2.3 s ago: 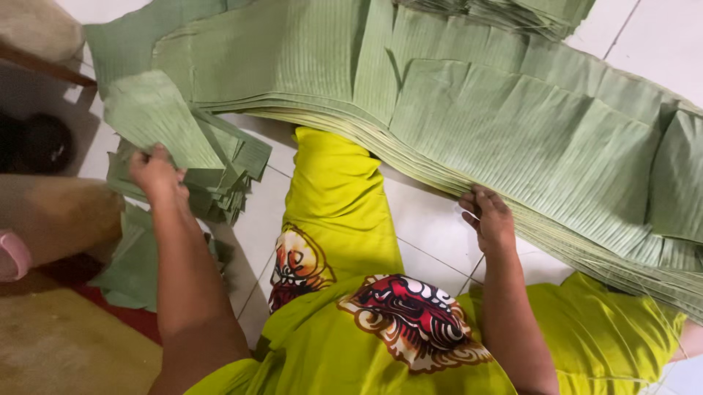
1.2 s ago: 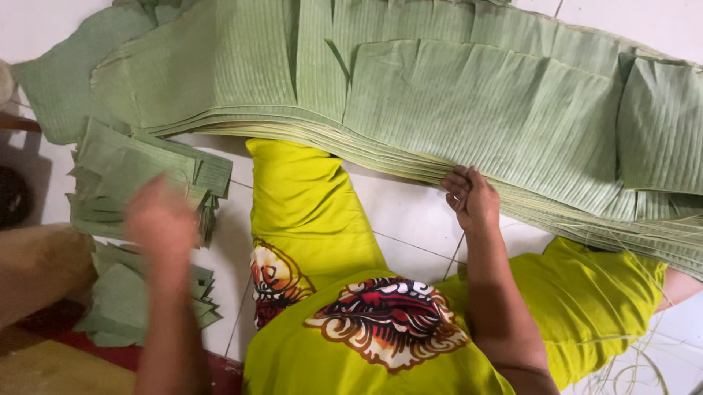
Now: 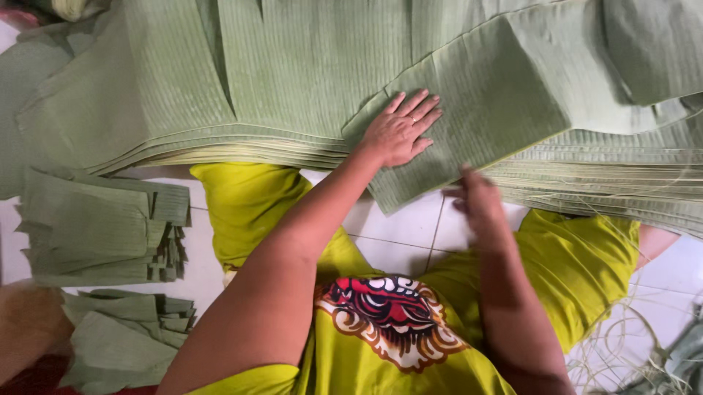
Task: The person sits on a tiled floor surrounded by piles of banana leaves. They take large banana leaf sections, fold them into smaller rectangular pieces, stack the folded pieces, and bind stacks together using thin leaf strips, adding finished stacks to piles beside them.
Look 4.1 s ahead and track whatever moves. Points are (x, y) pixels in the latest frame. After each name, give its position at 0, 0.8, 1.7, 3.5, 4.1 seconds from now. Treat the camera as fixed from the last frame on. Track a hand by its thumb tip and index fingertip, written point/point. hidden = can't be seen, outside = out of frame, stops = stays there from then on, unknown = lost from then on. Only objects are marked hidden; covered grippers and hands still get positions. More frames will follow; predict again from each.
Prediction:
long banana leaf section: (538, 82) (536, 83) (562, 91) hidden (557, 35)
stack of rectangular banana leaf pieces: hidden hidden (388, 138) (395, 197) hidden
left hand: (429, 143)/(437, 110) (430, 139)/(438, 106) (443, 152)/(450, 139) unknown
right hand: (466, 169)/(456, 177) (394, 249)/(400, 250) (509, 207)/(501, 211) (481, 241)/(480, 237) (527, 112)/(523, 107)

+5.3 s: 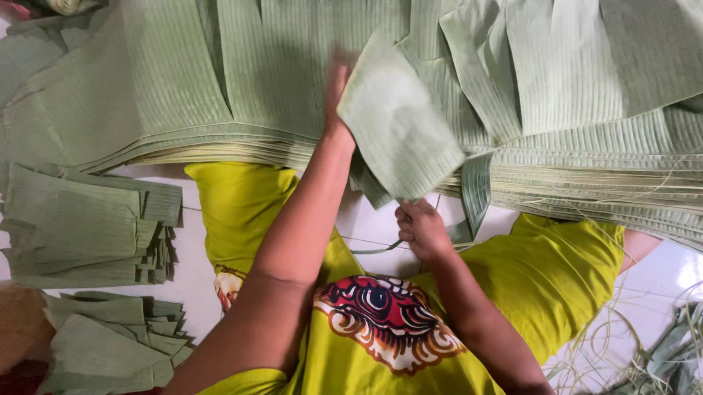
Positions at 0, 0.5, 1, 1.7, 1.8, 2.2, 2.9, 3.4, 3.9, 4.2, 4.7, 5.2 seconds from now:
long banana leaf section: (571, 68) (571, 68) (564, 78) (578, 96) (568, 85) (552, 93) (545, 90) (545, 90) (545, 90) (545, 90) (545, 90) (538, 83)
bunch of narrow banana leaf pieces: hidden hidden hidden hidden hidden (406, 130) (360, 123) (383, 123) (355, 74) (354, 120) (370, 122) (378, 114)
left hand: (349, 55)/(356, 44) (411, 134)/(409, 99) (421, 153)/(427, 123) (427, 194)/(429, 130) (439, 180)/(437, 132) (385, 129)/(411, 123) (364, 131)/(370, 122) (390, 126)/(403, 127) (365, 71)/(374, 74) (366, 112)/(372, 107) (374, 166)/(366, 160) (385, 137)/(365, 134)
right hand: (407, 202)/(409, 209) (434, 211)/(424, 207) (470, 161)/(465, 197) (547, 184)/(550, 177) (497, 187)/(498, 188) (416, 195)/(414, 202) (432, 194)/(405, 205) (417, 190)/(413, 201) (474, 199)/(466, 192) (471, 201)/(491, 176) (428, 193)/(431, 167) (421, 192)/(414, 165)

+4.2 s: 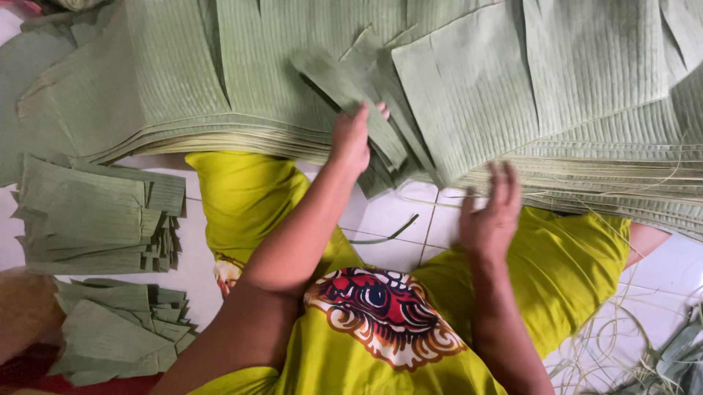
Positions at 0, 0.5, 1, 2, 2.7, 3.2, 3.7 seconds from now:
long banana leaf section: (544, 75) (544, 75) (538, 68) (525, 85) (514, 58) (530, 57) (536, 51)
bunch of narrow banana leaf pieces: (354, 110) (370, 113) (379, 104) (78, 151) (97, 195) stops
left hand: (365, 102)/(372, 97) (373, 156)/(366, 151) (384, 127)/(366, 125) (78, 178)/(34, 184) (346, 119)/(329, 79) (410, 132)/(413, 98) (416, 141)/(430, 113)
right hand: (469, 191)/(489, 166) (428, 184)/(430, 158) (420, 183)/(413, 156) (483, 190)/(472, 192) (404, 193)/(404, 196) (397, 222)/(402, 230) (531, 181)/(524, 164)

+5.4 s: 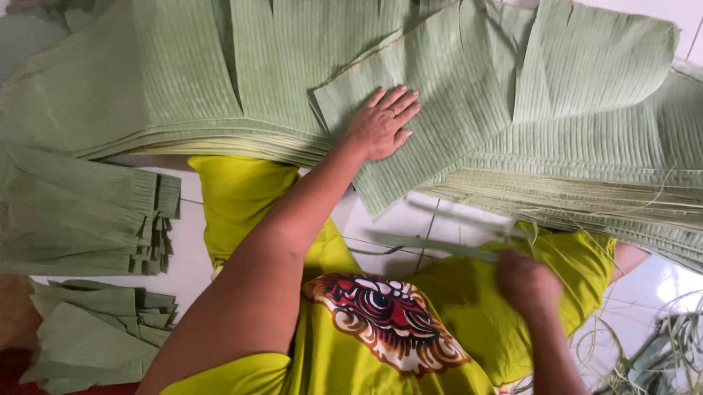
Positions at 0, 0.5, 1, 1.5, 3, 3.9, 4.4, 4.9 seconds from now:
long banana leaf section: (505, 82) (503, 78) (533, 93) (535, 100) (486, 113) stops
oblong banana leaf piece: hidden hidden hidden (410, 132) outside (269, 177) (48, 200) (84, 204)
banana leaf strip: hidden hidden hidden hidden (96, 120) (271, 163) (374, 188) (403, 259)
left hand: (408, 133)/(417, 103) (420, 155)/(434, 136) (423, 150)/(432, 114) (400, 134)/(409, 131) outside (278, 202)/(282, 185) (49, 211)/(9, 207) (302, 140)/(304, 120)
right hand: (496, 257)/(497, 255) (497, 131)/(501, 126) (532, 176)/(527, 167) (417, 199)/(421, 208) (415, 182)/(410, 183) (352, 201)/(347, 201) (437, 203)/(433, 201) (433, 196)/(425, 197)

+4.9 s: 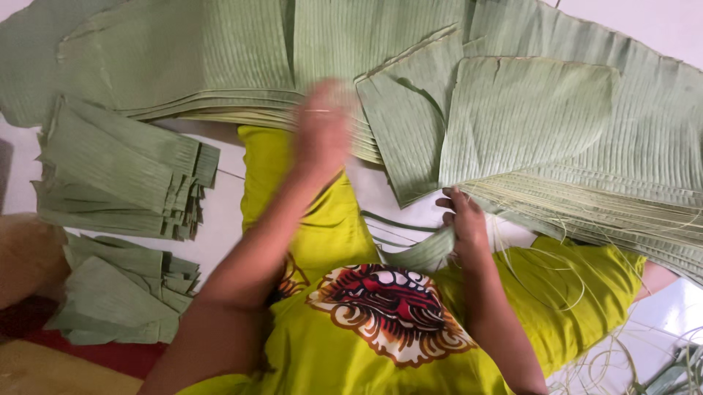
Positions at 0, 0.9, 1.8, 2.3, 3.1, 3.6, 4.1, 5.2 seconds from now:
long banana leaf section: (525, 116) (455, 103) (449, 113) (449, 110) (447, 114) (445, 108) (442, 107) hidden
stack of rectangular banana leaf pieces: (404, 118) (404, 118) (404, 118) (404, 118) (404, 118) (404, 118) (404, 118) (447, 135)
banana leaf strip: (423, 252) (437, 252) stops
rounded banana leaf tip: hidden hidden hidden hidden hidden hidden (522, 57) (558, 160)
left hand: (335, 122)/(341, 101) (430, 188)/(421, 180) (446, 134)/(457, 102) (446, 134)/(457, 102) (447, 135)/(457, 103) (452, 145)/(468, 123) (454, 149)/(467, 129) (401, 164)/(397, 164)
right hand: (456, 195)/(447, 195) (427, 198)/(424, 200) (400, 216)/(397, 225) (492, 265)/(482, 253) (457, 214)/(462, 221) (533, 179)/(534, 175) (500, 134)/(506, 134) (467, 154)/(466, 154)

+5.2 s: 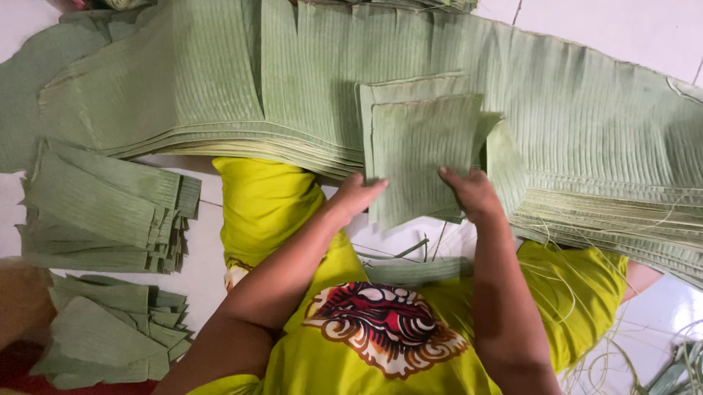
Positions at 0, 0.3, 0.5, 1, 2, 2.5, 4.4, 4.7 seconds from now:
stack of rectangular banana leaf pieces: (420, 151) (485, 133) (433, 192) (425, 149) hidden hidden hidden hidden
rounded banana leaf tip: (505, 165) (505, 165) (505, 165) (505, 165) (474, 221) (443, 222) hidden hidden
large whole banana leaf: (335, 77) (335, 77) (335, 77) (335, 77) (335, 77) (335, 77) (475, 132) (539, 189)
left hand: (384, 180)/(381, 180) (390, 179)/(389, 159) (395, 179)/(397, 149) (367, 173)/(363, 166) unknown
right hand: (446, 166)/(446, 166) (465, 180)/(467, 170) (453, 186)/(455, 168) (440, 177)/(449, 176) (451, 257)/(474, 231) (440, 277)/(439, 236) (662, 375)/(690, 366) (500, 241)/(499, 230)

